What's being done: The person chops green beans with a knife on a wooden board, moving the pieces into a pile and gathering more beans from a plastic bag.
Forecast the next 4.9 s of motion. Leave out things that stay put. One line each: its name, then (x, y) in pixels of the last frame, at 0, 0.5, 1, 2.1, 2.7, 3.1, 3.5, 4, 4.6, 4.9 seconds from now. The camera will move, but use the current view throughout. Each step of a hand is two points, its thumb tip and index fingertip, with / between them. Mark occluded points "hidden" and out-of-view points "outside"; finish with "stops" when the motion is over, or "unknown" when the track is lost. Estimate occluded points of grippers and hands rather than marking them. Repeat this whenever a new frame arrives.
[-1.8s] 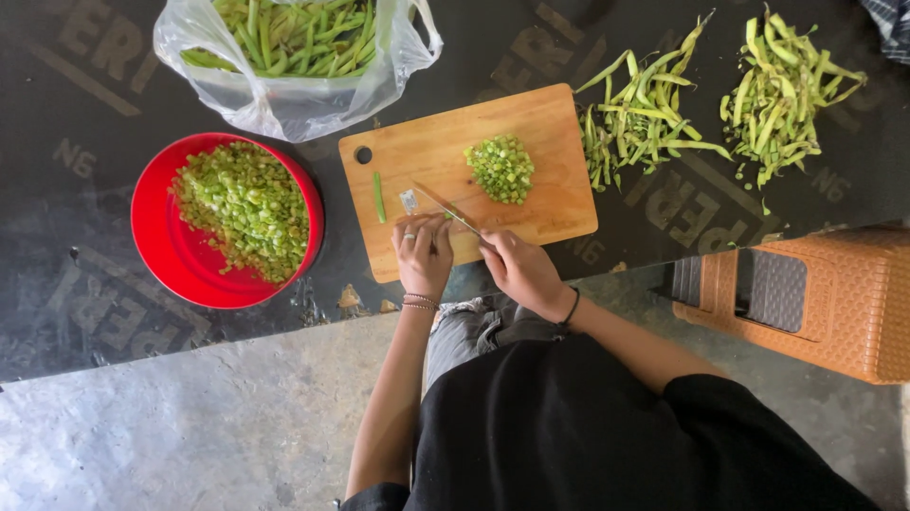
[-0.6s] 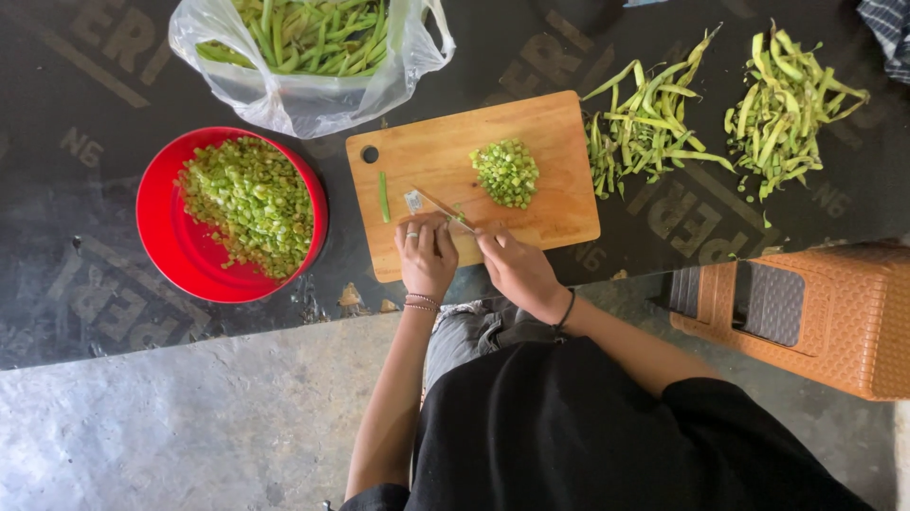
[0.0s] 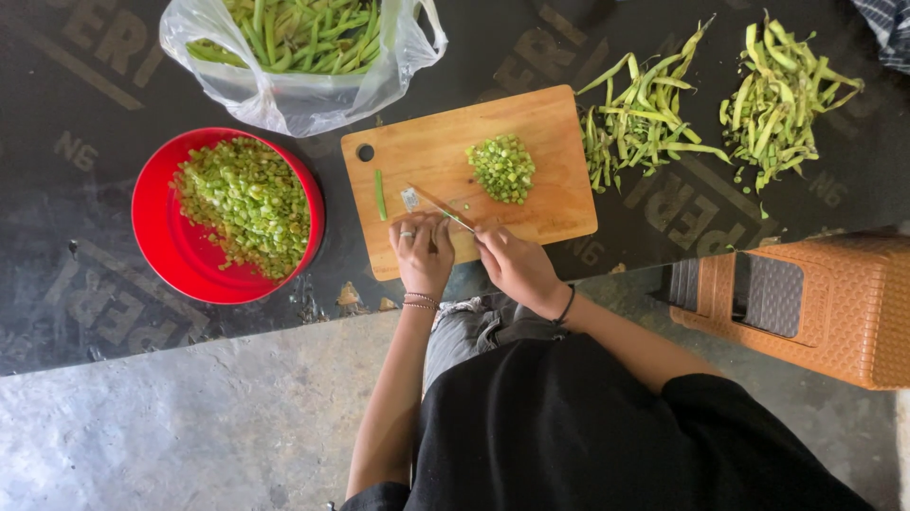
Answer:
small kitchen knife: (454, 216) (436, 201) (455, 217) (437, 206) (451, 217) (455, 222) (454, 210) (452, 225) (481, 220) (480, 210)
green bean piece: (380, 194) (380, 194) (380, 194) (380, 194) (380, 194) (380, 194) (380, 194) (380, 194) (380, 191) (443, 214)
left hand: (441, 220)/(439, 219) (438, 222)/(439, 218) (434, 221)/(433, 218) (439, 224)/(437, 216) (438, 223)/(434, 221) (440, 224)/(437, 221) (441, 223)/(434, 223) (410, 221)/(397, 212) (387, 209)/(368, 191) (428, 230)/(431, 216)
right hand: (478, 246)/(480, 231) (458, 233)/(458, 218) (481, 251)/(479, 231) (467, 242)/(462, 223) (484, 255)/(475, 234) (490, 257)/(481, 238) (485, 246)/(477, 225) (478, 257)/(478, 239) (502, 247)/(506, 227) (499, 241)/(505, 221)

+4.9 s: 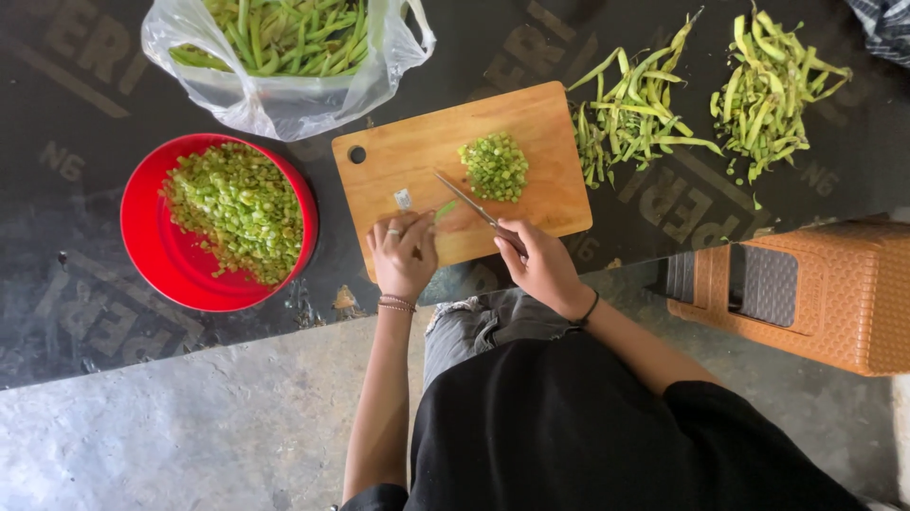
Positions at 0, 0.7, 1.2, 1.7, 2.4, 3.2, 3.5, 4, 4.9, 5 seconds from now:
small kitchen knife: (478, 210) (458, 208) (432, 193) (464, 211) (431, 192) (455, 212) (453, 215) (428, 192) (457, 215) (454, 215)
left hand: (426, 231)/(429, 217) (441, 220)/(437, 214) (439, 217)/(435, 216) (439, 218)/(435, 215) (440, 219)/(436, 215) (436, 217)/(433, 213) (436, 216)/(433, 212) (438, 218)/(433, 214) stops
right hand: (498, 241)/(503, 221) (483, 242)/(481, 221) (460, 228)/(454, 208) (487, 246)/(489, 227) (456, 224)/(453, 204) (477, 247)/(478, 227) (473, 248)/(473, 227) (449, 226)/(447, 205) (483, 249)/(476, 228) (477, 250)/(473, 228)

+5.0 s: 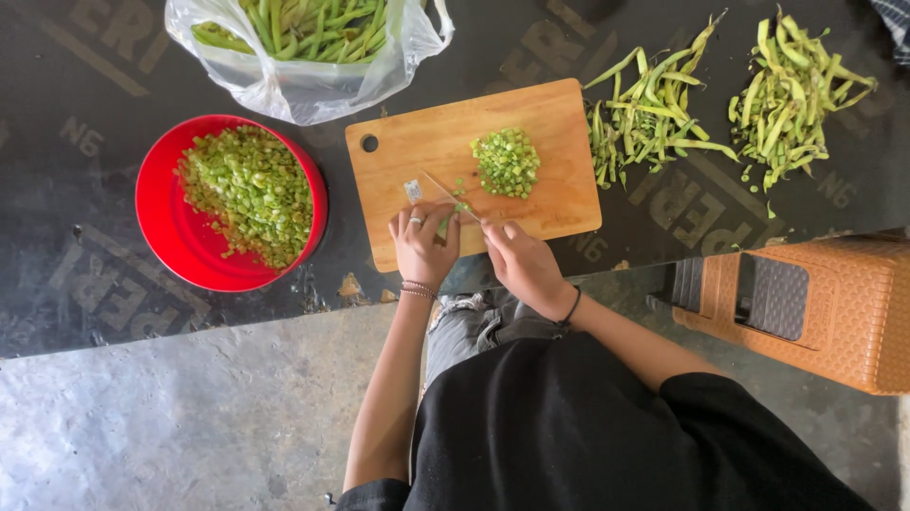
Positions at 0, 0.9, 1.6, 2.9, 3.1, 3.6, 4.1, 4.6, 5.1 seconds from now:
small kitchen knife: (465, 207) (440, 197) (460, 211) (463, 211) (447, 200) (459, 208) (461, 210) (447, 202) (445, 202)
right hand: (487, 243)/(484, 221) (475, 231)/(462, 210) (483, 243)/(481, 224) (494, 241)/(484, 221) (480, 233)/(471, 215) (491, 240)/(481, 217) (495, 245)/(486, 223) (485, 235)/(472, 219) (482, 237)/(471, 217)

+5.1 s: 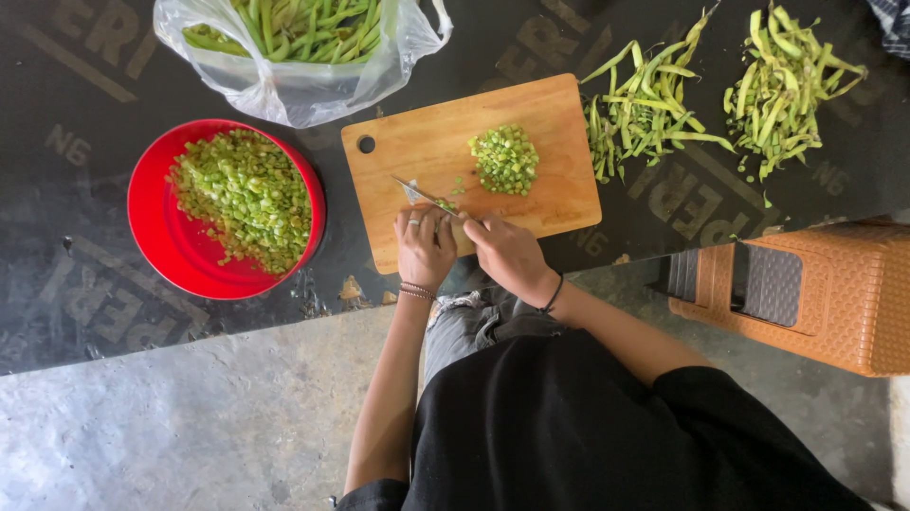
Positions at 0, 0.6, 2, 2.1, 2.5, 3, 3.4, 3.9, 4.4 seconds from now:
small kitchen knife: (438, 203) (450, 207) (435, 197) (424, 191) (432, 196) (454, 209) (428, 197) (436, 195) (427, 200)
right hand: (476, 238)/(464, 218) (479, 235)/(471, 217) (468, 228)/(459, 211) (454, 222)/(448, 204) (469, 232)/(458, 212) (486, 236)/(478, 218) (461, 228)/(449, 207) (469, 226)/(462, 210) (462, 229)/(451, 211)

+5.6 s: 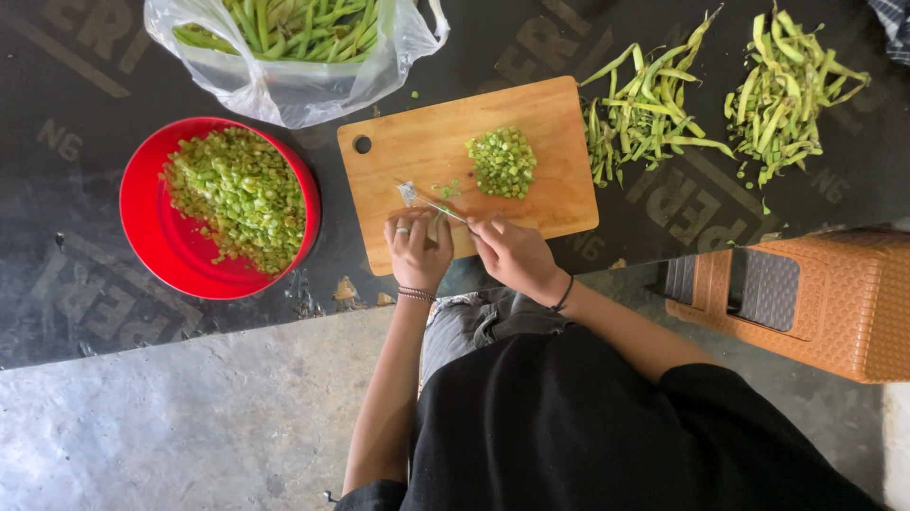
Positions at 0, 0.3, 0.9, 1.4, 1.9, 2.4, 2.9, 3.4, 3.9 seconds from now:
small kitchen knife: (449, 213) (449, 212) (424, 194) (453, 217) (455, 211) (439, 207) (423, 202) (453, 212) (442, 211)
right hand: (475, 238)/(470, 220) (478, 234)/(468, 219) (454, 225)/(447, 208) (487, 246)/(479, 228) (483, 243)/(483, 228) (473, 238)/(463, 220) (459, 233)/(448, 214) (483, 241)/(482, 226) (476, 240)/(468, 221)

